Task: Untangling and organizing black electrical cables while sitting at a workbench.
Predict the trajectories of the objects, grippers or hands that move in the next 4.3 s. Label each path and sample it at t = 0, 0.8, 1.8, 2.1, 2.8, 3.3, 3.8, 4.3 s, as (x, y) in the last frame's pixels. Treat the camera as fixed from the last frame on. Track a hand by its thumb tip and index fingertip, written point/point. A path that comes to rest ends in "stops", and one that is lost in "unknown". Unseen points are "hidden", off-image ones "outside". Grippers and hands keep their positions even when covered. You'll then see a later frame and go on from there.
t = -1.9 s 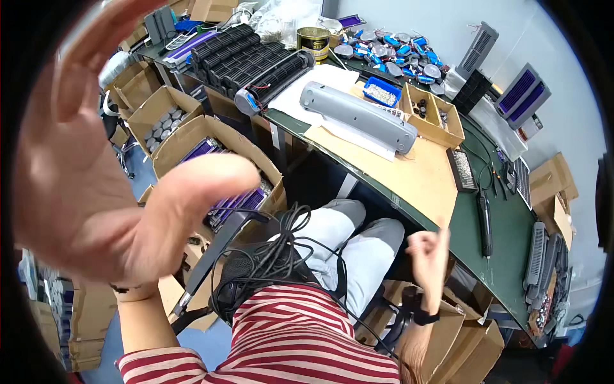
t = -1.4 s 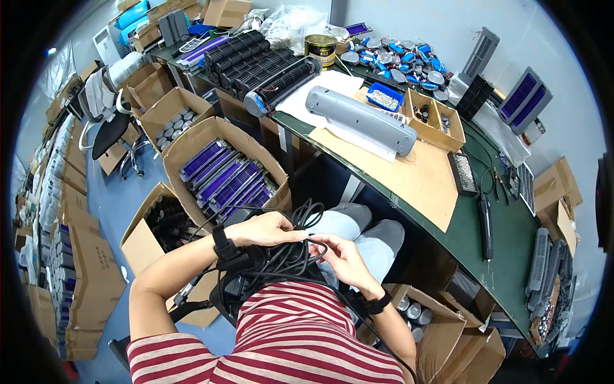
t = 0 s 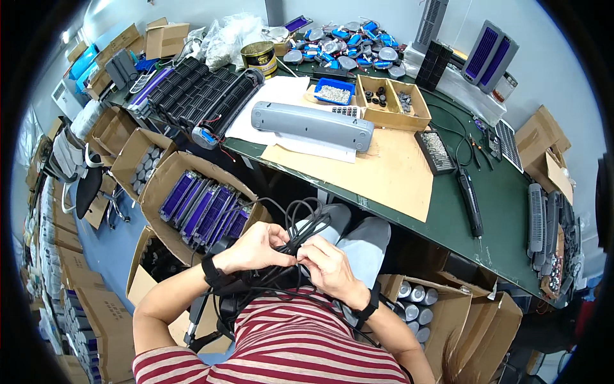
black cable bundle: (293, 245) (285, 223) (335, 214) (350, 215) (370, 229) (288, 197) (349, 218) (339, 224)
left hand: (294, 262)/(288, 249) (279, 226)/(278, 221) (263, 228)/(263, 234) (237, 174)/(228, 189) (238, 145)/(256, 158) (187, 153)/(210, 142) (235, 136)/(245, 151) (243, 135)/(246, 149)
right hand: (306, 257)/(304, 255) (290, 240)/(292, 226) (389, 226)/(390, 221) (455, 216)/(449, 217) (449, 244)/(444, 242) (334, 266)/(339, 257) (521, 331)/(520, 328) (507, 370)/(506, 372)

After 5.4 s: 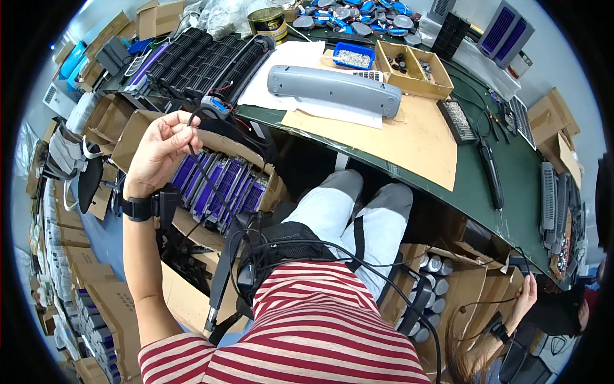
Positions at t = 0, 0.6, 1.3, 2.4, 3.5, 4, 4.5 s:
black cable bundle: (307, 245) (338, 253) (281, 251) (261, 260) (407, 256) (480, 259) (497, 229)
left hand: (188, 129)/(197, 122) (213, 119)/(219, 119) (198, 153)/(206, 136) (185, 165)/(191, 145) (215, 145)/(219, 132) (290, 143)/(291, 133) (401, 241)/(417, 209)
right hand: (529, 278)/(529, 272) (542, 291)/(545, 283) (518, 237)/(517, 224) (385, 248)/(385, 250) (511, 235)/(507, 221) (539, 286)/(540, 269) (528, 261)/(527, 240)

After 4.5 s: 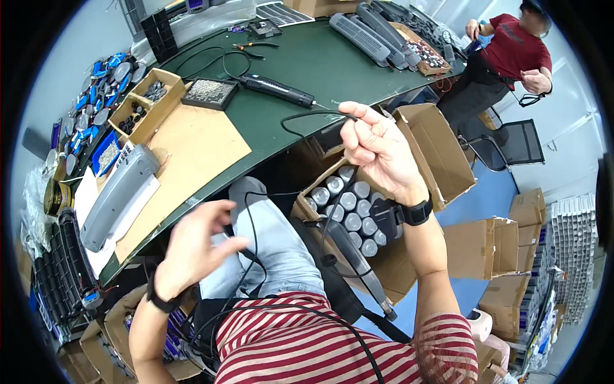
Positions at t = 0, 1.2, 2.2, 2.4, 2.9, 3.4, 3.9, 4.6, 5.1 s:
black cable bundle: (293, 144) (263, 214) (142, 189) (125, 198) (150, 240) (191, 215) (180, 217) (229, 255) (229, 239)
left hand: (241, 252)/(228, 213) (268, 240)/(251, 225) (125, 221)/(148, 215) (111, 212)/(128, 201) (142, 230)/(148, 211) (198, 262)/(209, 246) (119, 307)/(114, 288) (202, 253)/(209, 225) (187, 257)/(200, 248)
right hand: (363, 122)/(341, 106) (363, 227)/(360, 237) (211, 242)/(191, 208) (205, 288)/(173, 262) (189, 301)/(159, 287) (224, 184)/(208, 163) (276, 215)/(280, 220) (266, 283)/(279, 278) (288, 225)/(291, 221)

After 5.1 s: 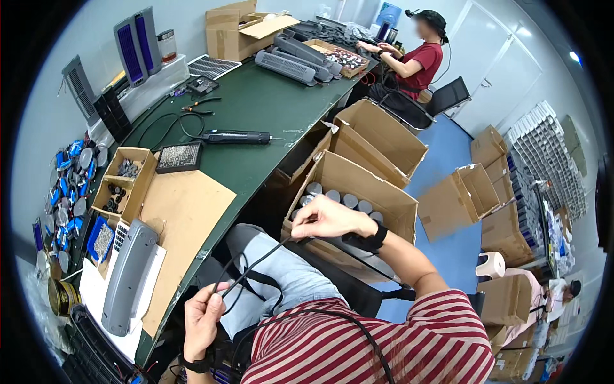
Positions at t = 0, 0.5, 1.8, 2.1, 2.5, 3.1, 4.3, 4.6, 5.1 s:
black cable bundle: (251, 267) (226, 222) (190, 255) (197, 282) (218, 255) (259, 345) (301, 243) (304, 245) (297, 218)
left hand: (221, 296)/(228, 286) (149, 305)/(156, 292) (195, 286)/(194, 274) (223, 312)/(215, 295) (211, 325)/(198, 303) (296, 381)/(282, 378) (234, 324)/(218, 309) (237, 293)/(232, 290) (215, 330)/(211, 326)
right hand: (294, 237)/(294, 234) (314, 148)/(312, 147) (266, 292)/(261, 282) (252, 325)/(242, 319) (242, 295)/(239, 290) (267, 328)/(250, 321) (322, 240)/(322, 235) (317, 229)/(320, 231) (327, 205)/(321, 193)

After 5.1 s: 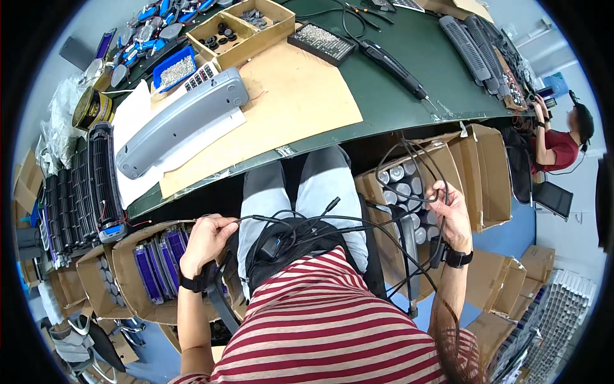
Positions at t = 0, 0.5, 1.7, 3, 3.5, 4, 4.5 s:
black cable bundle: (403, 192) (500, 145) (434, 150) (366, 126) (416, 170) (379, 121) (389, 136)
left hand: (236, 228)/(235, 221) (358, 176)/(364, 162) (432, 99)/(442, 133) (374, 117)/(375, 100) (417, 181)/(400, 184) (359, 88)/(351, 110) (400, 96)/(400, 113)
right hand: (431, 202)/(434, 187) (522, 162)/(522, 138) (472, 124)/(457, 121) (432, 211)/(427, 205) (452, 208)/(443, 192) (469, 217)/(458, 203) (398, 180)/(391, 174)

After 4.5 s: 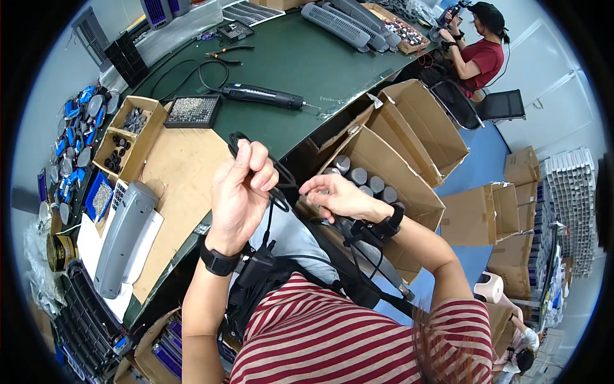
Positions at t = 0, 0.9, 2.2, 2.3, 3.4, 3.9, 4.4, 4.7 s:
black cable bundle: (267, 173) (290, 187) (288, 215) (286, 214) (316, 178) (297, 200) (292, 211) (298, 221)
left hand: (240, 143)/(248, 158) (303, 208)/(303, 207) (311, 257)/(282, 252) (313, 257)/(286, 247) (278, 236)/(287, 239) (282, 217)/(284, 209) (255, 192)/(269, 216) (277, 197)/(276, 225)
right hand: (308, 199)/(301, 196) (349, 161)/(342, 162) (349, 139)/(336, 135) (319, 235)/(292, 203) (350, 162)/(342, 162) (330, 195)/(322, 201) (322, 216)/(312, 220) (315, 220)/(305, 219)

